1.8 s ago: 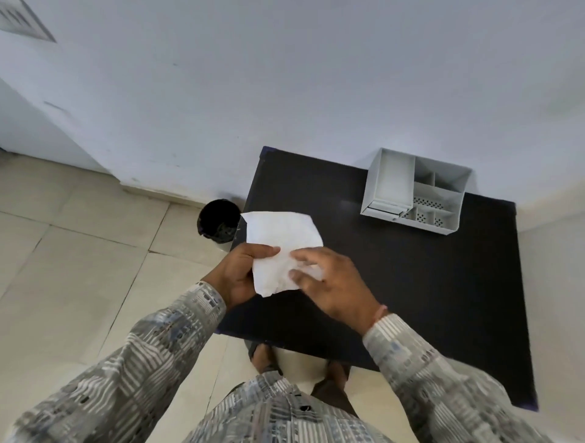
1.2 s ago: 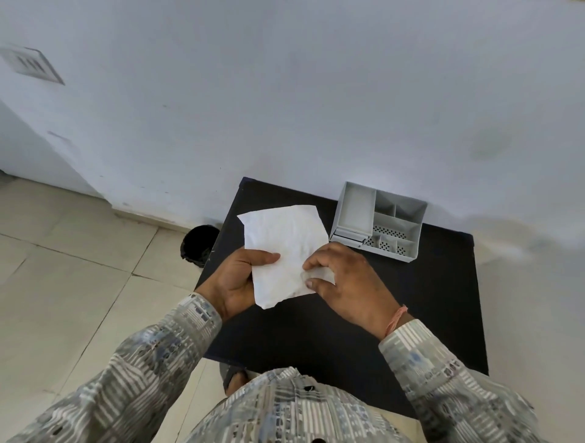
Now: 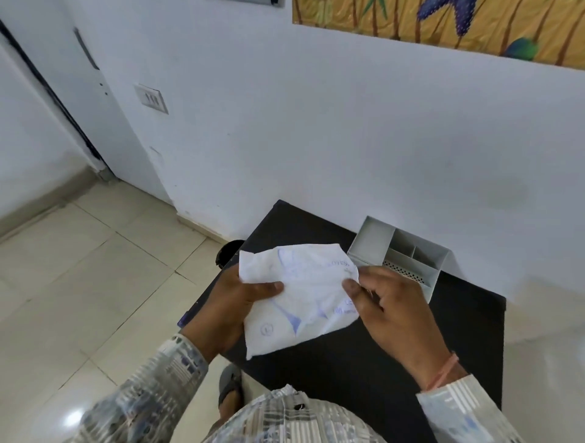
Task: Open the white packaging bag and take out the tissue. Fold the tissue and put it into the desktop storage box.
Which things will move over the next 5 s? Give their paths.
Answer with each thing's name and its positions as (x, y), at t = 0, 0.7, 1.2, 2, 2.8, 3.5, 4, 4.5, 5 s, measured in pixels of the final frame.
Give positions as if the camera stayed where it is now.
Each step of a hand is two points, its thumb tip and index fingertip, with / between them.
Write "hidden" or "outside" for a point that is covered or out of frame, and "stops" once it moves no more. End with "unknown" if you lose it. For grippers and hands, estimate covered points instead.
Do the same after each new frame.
white packaging bag with blue print: (298, 296) (279, 308) (255, 290) (253, 298) (252, 305) (239, 296) (251, 303) stops
white tissue: hidden hidden hidden hidden hidden (283, 322) (304, 316) (327, 288) (334, 252)
left hand: (280, 277)/(275, 260) (270, 288)/(274, 268) (243, 269)/(244, 272) (241, 279)/(237, 277) (230, 287)/(235, 278) (218, 284)/(224, 271) (234, 290)/(231, 278) (294, 265)/(301, 276) (325, 267)/(334, 265)
right hand: (345, 284)/(351, 301) (307, 320)/(298, 302) (279, 292)/(274, 284) (278, 315)/(279, 311) (283, 317)/(285, 320) (294, 323)/(297, 327) (323, 325)/(324, 327) (352, 295)/(353, 286) (344, 267)/(342, 261)

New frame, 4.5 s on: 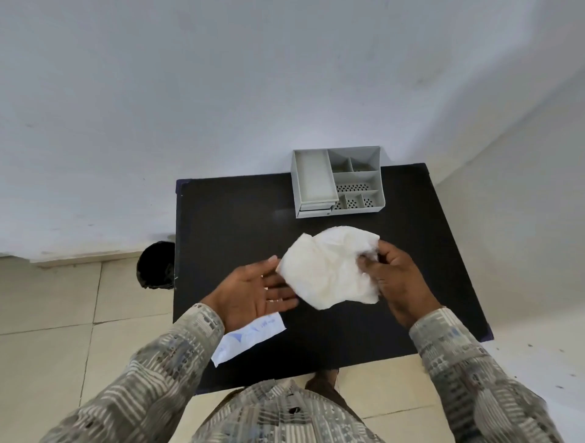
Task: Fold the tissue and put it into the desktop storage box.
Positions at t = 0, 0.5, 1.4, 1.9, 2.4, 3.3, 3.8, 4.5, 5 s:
white tissue: (329, 267) (328, 232) (394, 278) (405, 229) (341, 261) (399, 230) (412, 219) (369, 235) (339, 247)
small grey storage box drawer: (317, 206) (317, 206) (317, 206) (317, 206) (317, 206) (318, 207) (319, 223) (330, 212) (330, 212)
left hand: (279, 266)/(290, 269) (331, 257)/(329, 242) (387, 241)/(380, 217) (370, 205)/(383, 209) (332, 252)/(334, 247) (322, 201)/(320, 202) (327, 238)/(324, 240) (368, 238)/(356, 234) (334, 258)/(334, 232)
right hand: (359, 259)/(354, 249) (354, 246)/(339, 236) (423, 288)/(409, 269) (420, 253)/(409, 236) (351, 269)/(340, 246) (412, 234)/(411, 217) (423, 225)/(420, 208) (377, 244)/(378, 214) (349, 261)/(338, 226)

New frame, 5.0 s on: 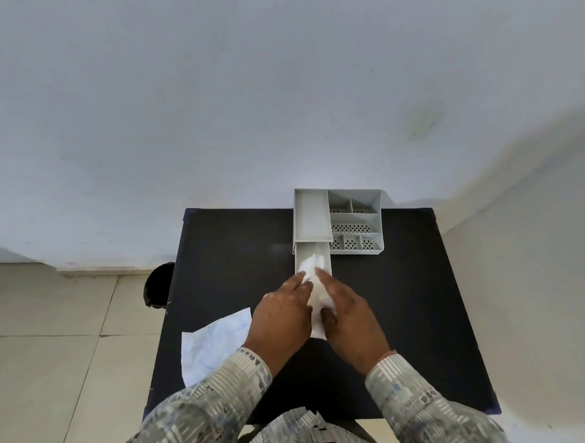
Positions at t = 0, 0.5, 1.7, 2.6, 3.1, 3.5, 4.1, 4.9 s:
white tissue: (316, 292) (324, 280) (313, 261) (312, 263) (310, 263) (311, 264) (314, 260) (314, 259)
left hand: (309, 303)/(314, 276) (316, 292)/(313, 277) (300, 265)/(300, 254) (298, 276)/(296, 248) (295, 271)/(298, 257) (308, 276)/(302, 259) (308, 268)/(303, 247) (313, 282)/(305, 256)
right hand: (325, 308)/(317, 270) (336, 289)/(327, 271) (326, 271)/(324, 266) (316, 277)/(325, 263) (317, 275)/(320, 251) (315, 277)/(319, 255) (312, 275)/(320, 264) (324, 290)/(326, 255)

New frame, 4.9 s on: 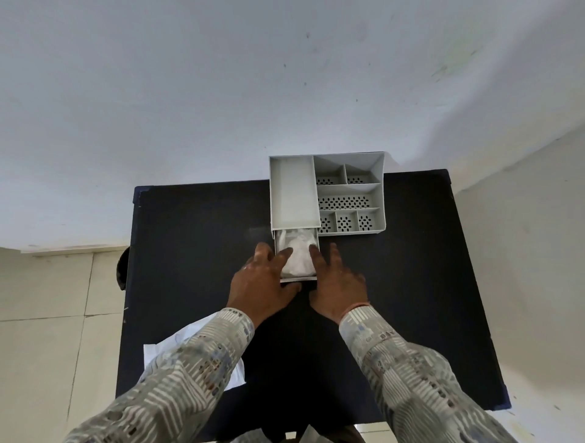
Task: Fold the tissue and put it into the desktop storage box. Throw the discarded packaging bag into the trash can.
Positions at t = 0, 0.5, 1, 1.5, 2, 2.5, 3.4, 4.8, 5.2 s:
white packaging bag with blue print: (181, 342) (181, 342) (181, 342) (181, 342) (181, 342) (180, 382) outside (83, 249) (121, 251)
white tissue: (298, 252) (299, 244) (291, 235) hidden hidden hidden hidden hidden hidden
small grey storage box drawer: (297, 255) (298, 247) (296, 240) (295, 233) (298, 231) (298, 231) (298, 231) hidden hidden
left hand: (297, 284)/(287, 249) (289, 263)/(284, 238) (286, 257)/(288, 240) (291, 253)/(300, 247) (215, 305)/(214, 286) (193, 388)/(174, 358) outside (50, 275)/(54, 279) (79, 262)/(82, 263)
right hand: (312, 290)/(314, 245) (315, 269)/(309, 228) (314, 264)/(305, 229) (306, 245)/(302, 231) (237, 289)/(247, 281) (181, 374)/(182, 373) outside (87, 257)/(92, 257) (122, 271)/(132, 262)

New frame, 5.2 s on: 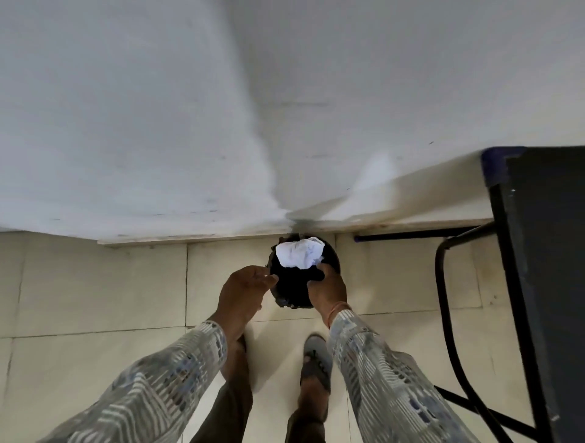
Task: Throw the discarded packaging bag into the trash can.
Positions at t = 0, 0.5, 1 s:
white packaging bag with blue print: (300, 253) (304, 262) (314, 261)
left hand: (276, 277)/(273, 277) (276, 261)/(269, 246) (270, 282)/(267, 268)
right hand: (312, 285)/(314, 269) (332, 275)/(321, 255) (295, 285)/(291, 263)

